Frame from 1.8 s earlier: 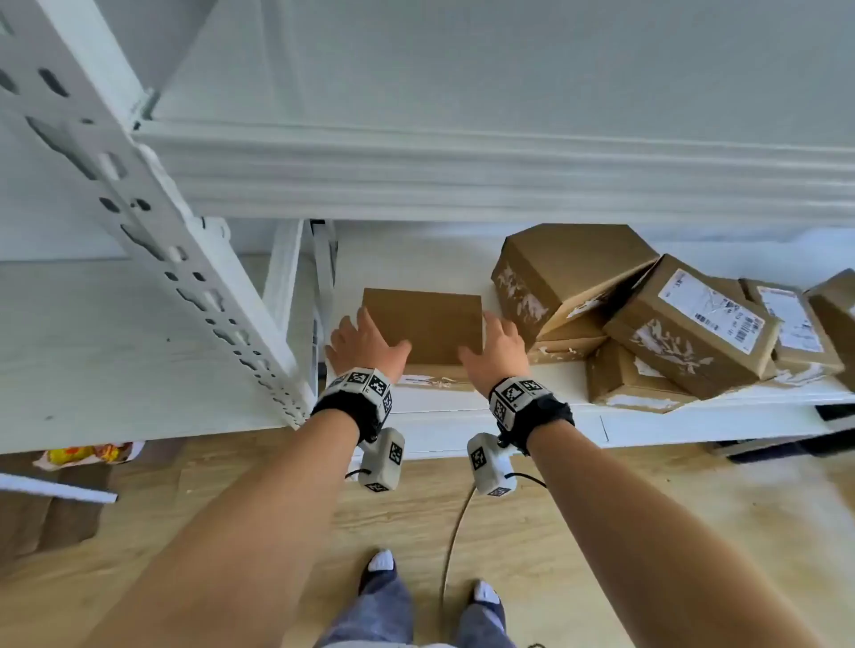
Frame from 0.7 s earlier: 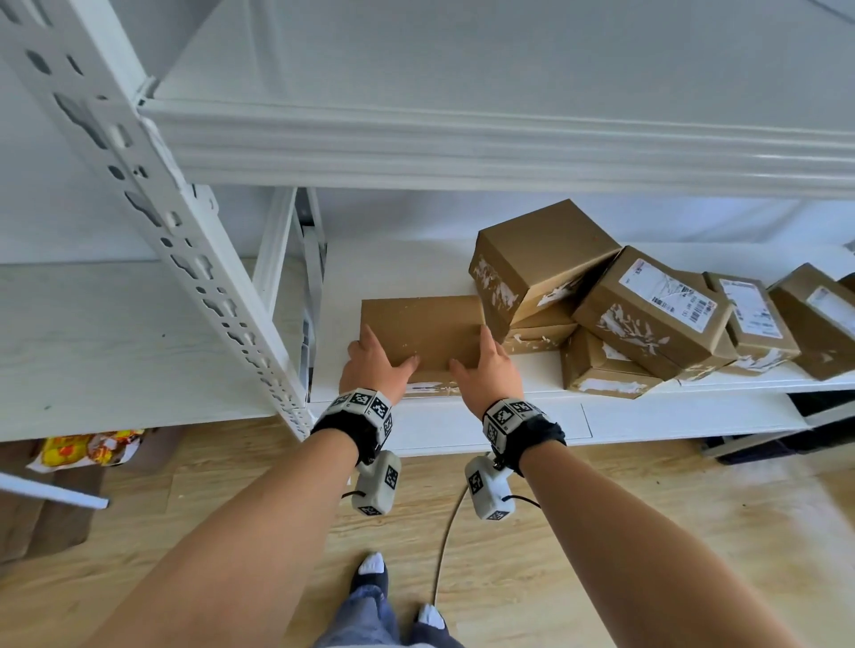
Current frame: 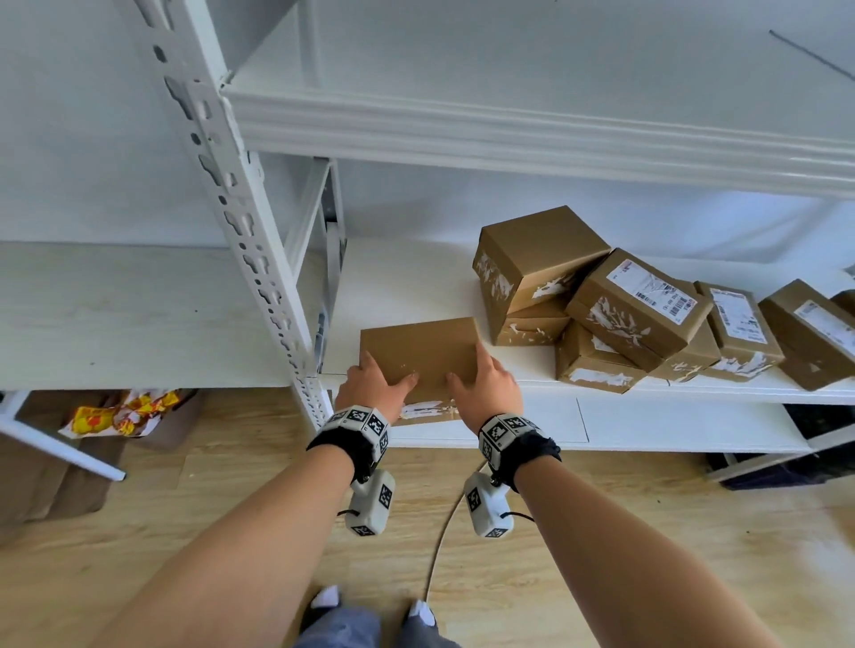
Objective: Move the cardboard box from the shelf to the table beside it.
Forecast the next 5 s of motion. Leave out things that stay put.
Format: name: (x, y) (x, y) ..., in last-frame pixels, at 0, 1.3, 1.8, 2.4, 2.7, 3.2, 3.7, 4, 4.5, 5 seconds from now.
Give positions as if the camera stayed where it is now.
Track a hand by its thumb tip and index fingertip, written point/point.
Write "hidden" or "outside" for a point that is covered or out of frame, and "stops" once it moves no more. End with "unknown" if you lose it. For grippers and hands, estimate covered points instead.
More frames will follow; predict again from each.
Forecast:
plain wide cardboard box: (421, 367) (174, 334) (219, 263) (255, 247) (253, 254) stops
left hand: (415, 371)/(360, 347) (150, 338)/(99, 315) (199, 263)/(166, 239) (239, 264)/(215, 234) (236, 259)/(214, 220) (224, 312)/(209, 260) (238, 399)/(218, 341) (297, 426)/(289, 377) (453, 348)/(442, 295) (562, 286)/(527, 220)
right hand: (449, 373)/(480, 339) (190, 338)/(228, 313) (235, 269)/(259, 256) (266, 256)/(287, 239) (248, 258)/(272, 234) (221, 306)/(242, 271) (239, 387)/(257, 342) (317, 396)/(345, 352) (468, 347)/(505, 318) (571, 290)/(611, 255)

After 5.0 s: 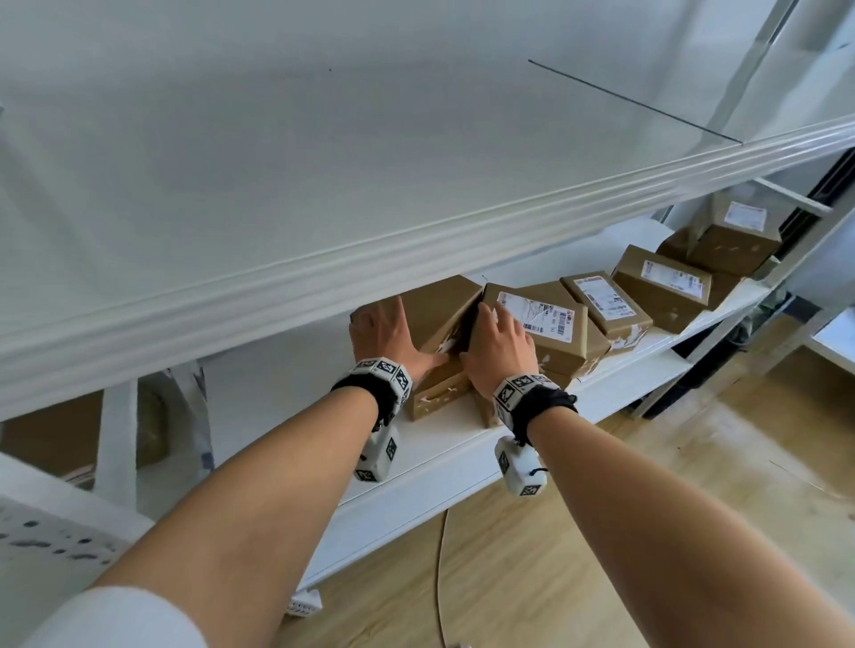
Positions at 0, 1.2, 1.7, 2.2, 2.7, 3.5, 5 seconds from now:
plain cardboard box with torn label marks: (425, 318) (425, 333) (379, 348) (309, 446) (246, 578) outside outside
cardboard box with shipping label and torn side: (537, 331) (514, 339) (488, 349) (455, 417) (421, 537) outside (95, 500)
left hand: (455, 353)/(392, 295) (463, 330)/(412, 309) (440, 371)/(373, 310) (365, 491)/(276, 418) outside/(175, 591) outside outside
right hand: (464, 351)/(486, 302) (479, 349)/(491, 285) (453, 379)/(465, 307) (377, 488)/(401, 389) outside/(340, 546) outside outside

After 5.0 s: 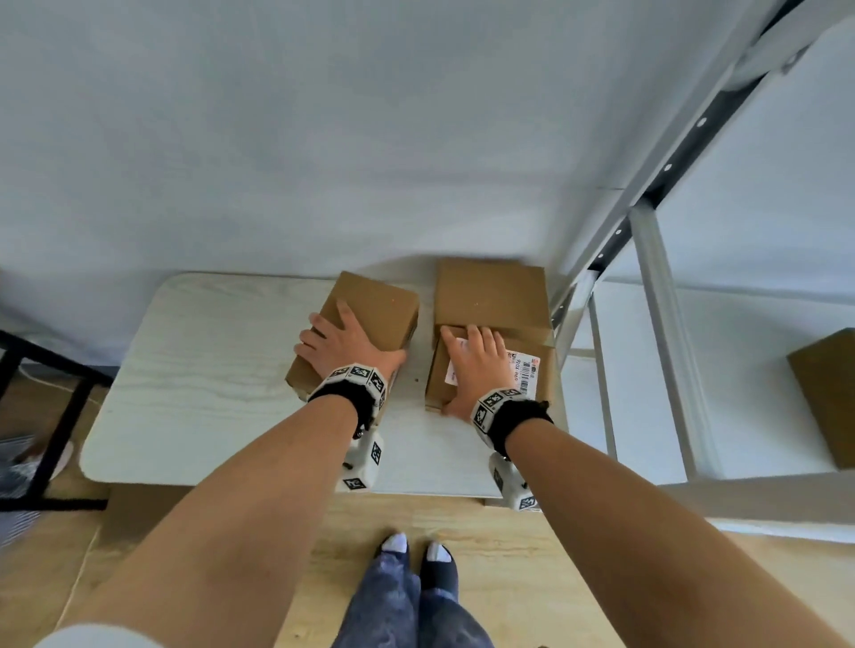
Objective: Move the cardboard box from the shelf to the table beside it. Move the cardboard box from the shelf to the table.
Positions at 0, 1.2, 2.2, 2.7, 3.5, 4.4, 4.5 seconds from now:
plain cardboard box with torn label marks: (358, 331) (396, 296) stops
cardboard box with shipping label and torn side: (490, 370) (508, 367) stops
plain taped cardboard box: (826, 394) (826, 394) (826, 394) (826, 394) outside (812, 397) (810, 395)
left hand: (407, 357)/(337, 303) (467, 380)/(420, 337) (644, 591)/(609, 527) (827, 616)/(791, 558) outside outside outside
right hand: (444, 407)/(448, 325) (500, 430)/(496, 350) (682, 623)/(694, 535) outside outside outside outside

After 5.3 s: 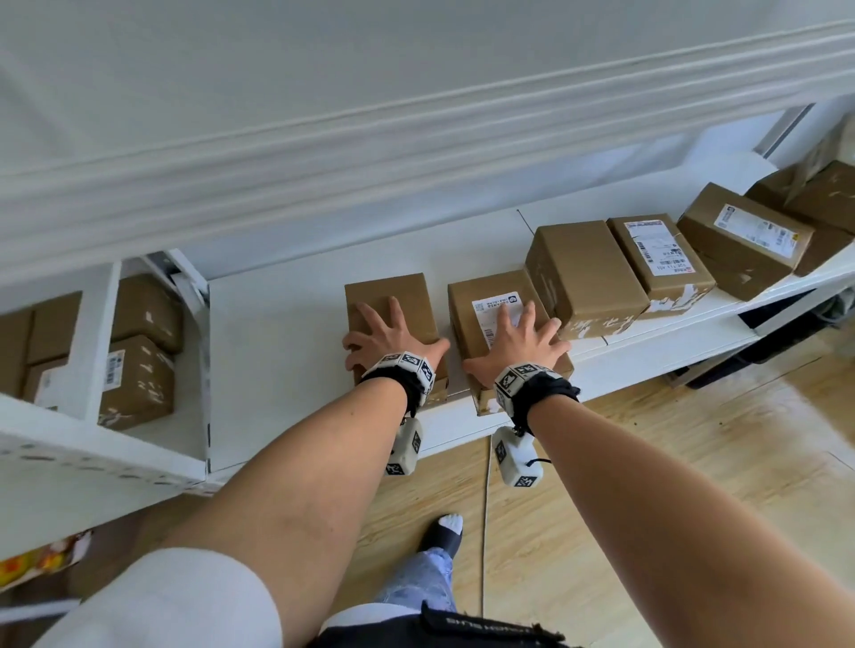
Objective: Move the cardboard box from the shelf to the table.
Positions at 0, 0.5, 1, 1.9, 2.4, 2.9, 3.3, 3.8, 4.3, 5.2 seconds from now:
plain taped cardboard box: (394, 331) (348, 416) (250, 506) outside outside outside outside outside outside outside
cardboard box with white and yellow label: (505, 334) (466, 400) (376, 463) (94, 637) outside outside outside (6, 322) (13, 329) (13, 329)
left hand: (446, 343)/(393, 300) (412, 436)/(342, 379) (313, 523)/(229, 464) outside outside outside outside outside outside (33, 581)/(35, 526)
right hand: (462, 360)/(505, 303) (416, 448)/(459, 374) (318, 532)/(367, 438) outside/(74, 625) outside outside outside outside outside (56, 572)/(86, 520)

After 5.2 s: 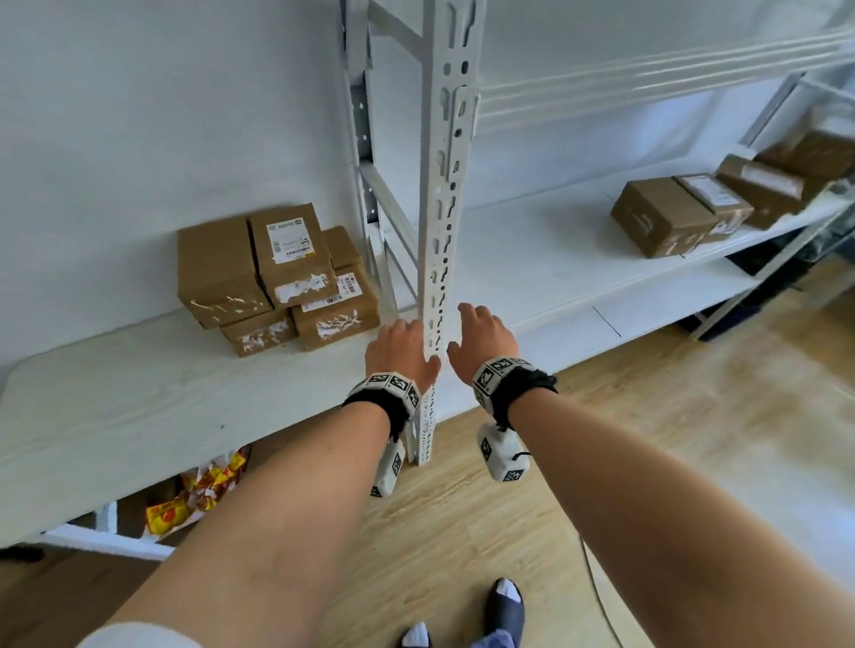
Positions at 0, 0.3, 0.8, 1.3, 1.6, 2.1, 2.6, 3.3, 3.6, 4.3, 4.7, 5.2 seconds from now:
plain long cardboard box: (661, 215) (661, 215) (661, 215) (661, 215) (656, 215) (649, 215) (644, 217) (619, 235) (584, 267) (514, 377) (454, 448) (277, 466)
narrow cardboard box with shipping label: (715, 203) (715, 203) (715, 203) (715, 203) (711, 192) (698, 203) (693, 203) (664, 206) (632, 235) (546, 315) (497, 375) (349, 396)
left hand: (437, 351)/(419, 328) (510, 338)/(493, 314) (650, 265)/(624, 240) (693, 211)/(658, 191) (696, 202)/(659, 182) (708, 199)/(665, 177) (691, 205)/(652, 185) (660, 217)/(609, 203) (625, 248)/(568, 234) (542, 342)/(478, 350) (480, 402)/(415, 425) (316, 424)/(238, 440)
right hand: (458, 340)/(462, 315) (548, 328)/(553, 304) (692, 262)/(699, 243) (724, 215)/(733, 203) (736, 198)/(740, 187) (707, 201)/(718, 175) (695, 206)/(703, 181) (666, 219)/(668, 186) (629, 252)/(632, 213) (548, 349)/(532, 297) (496, 411)/(475, 357) (333, 436)/(333, 373)

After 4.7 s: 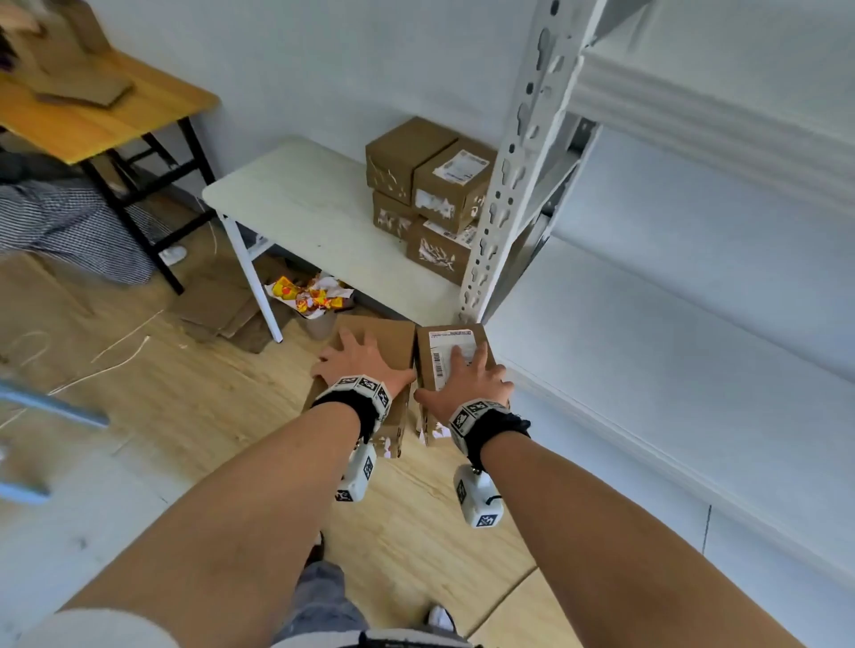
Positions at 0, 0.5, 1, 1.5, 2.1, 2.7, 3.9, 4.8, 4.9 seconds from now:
plain long cardboard box: (366, 374) (279, 260) (273, 189) (279, 154) (291, 137) (285, 143) hidden hidden hidden
narrow cardboard box with shipping label: (456, 374) (356, 273) (335, 197) (327, 168) (337, 156) (329, 162) hidden hidden hidden
left hand: (417, 372)/(367, 334) (322, 265)/(288, 233) (309, 197)/(277, 174) (311, 171)/(291, 150) (334, 171)/(324, 146) (369, 211)/(368, 183) (630, 495)/(679, 446) outside outside
right hand: (415, 387)/(460, 347) (319, 281)/(369, 254) (305, 205)/(347, 190) (302, 184)/(342, 170) (326, 176)/(360, 172) (372, 220)/(407, 203) (632, 505)/(728, 532) outside outside

